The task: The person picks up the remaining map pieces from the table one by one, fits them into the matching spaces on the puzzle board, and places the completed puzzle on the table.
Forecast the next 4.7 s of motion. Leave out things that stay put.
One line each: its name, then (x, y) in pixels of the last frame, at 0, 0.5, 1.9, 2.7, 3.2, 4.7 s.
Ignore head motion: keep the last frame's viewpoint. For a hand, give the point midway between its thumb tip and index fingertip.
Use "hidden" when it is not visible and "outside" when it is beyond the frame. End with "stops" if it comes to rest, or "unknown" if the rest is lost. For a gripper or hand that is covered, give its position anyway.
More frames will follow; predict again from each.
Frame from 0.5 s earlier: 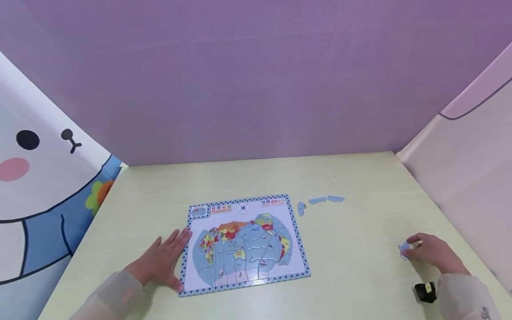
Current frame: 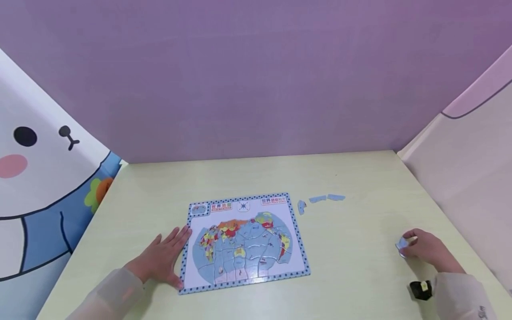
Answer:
small blue map puzzle piece: hidden hidden (373, 235) (349, 234) (329, 241) (283, 258)

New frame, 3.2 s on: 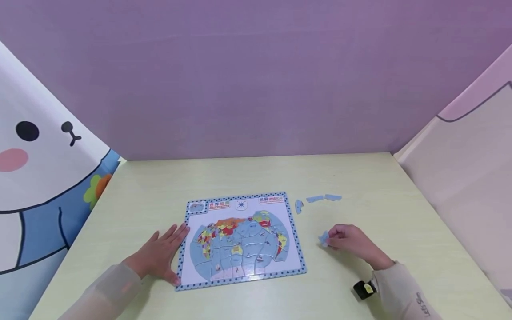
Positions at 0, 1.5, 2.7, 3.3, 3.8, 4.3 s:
small blue map puzzle piece: (325, 239) (279, 256) (282, 256) (280, 261) stops
right hand: (325, 242) (273, 256) (287, 257) (284, 266) (285, 261) (277, 259)

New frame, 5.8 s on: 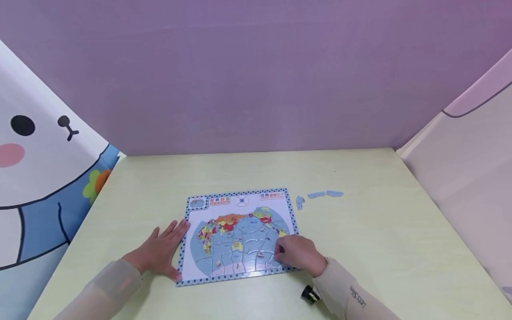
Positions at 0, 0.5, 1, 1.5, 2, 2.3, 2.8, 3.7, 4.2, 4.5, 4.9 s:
right hand: (275, 260) (276, 261) (291, 225) (299, 212) (298, 201) (299, 198) (298, 197) (298, 199) stops

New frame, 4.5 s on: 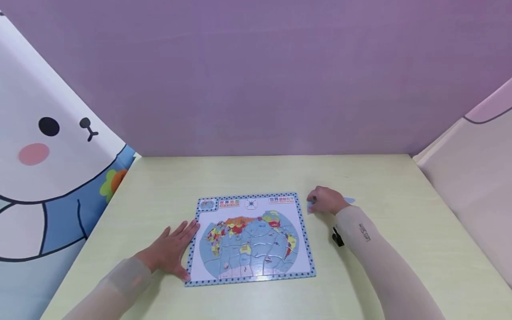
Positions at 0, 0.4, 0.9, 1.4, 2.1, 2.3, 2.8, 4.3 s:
blue puzzle piece with colored patch: (310, 207) (309, 207) (306, 208) (307, 209) (299, 208) (299, 209) (294, 207) (248, 204)
right hand: (307, 206) (309, 207) (303, 208) (303, 209) (299, 205) (303, 208) (298, 208) (250, 202)

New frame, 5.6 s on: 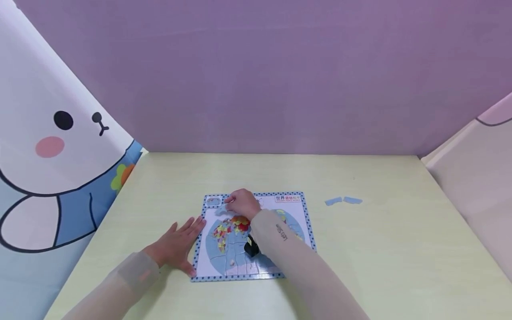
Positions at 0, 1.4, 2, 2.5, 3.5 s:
right hand: (222, 206) (224, 211) (226, 213) stops

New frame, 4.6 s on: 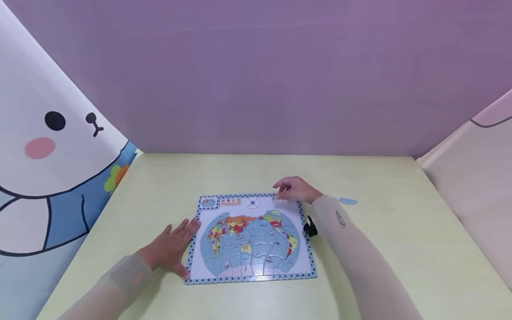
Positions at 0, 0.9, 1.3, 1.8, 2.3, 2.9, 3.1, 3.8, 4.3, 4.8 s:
long blue map puzzle piece: hidden (326, 203) (329, 202) (329, 203) (328, 202) (326, 202) (326, 204) (313, 203) (305, 201) (297, 201)

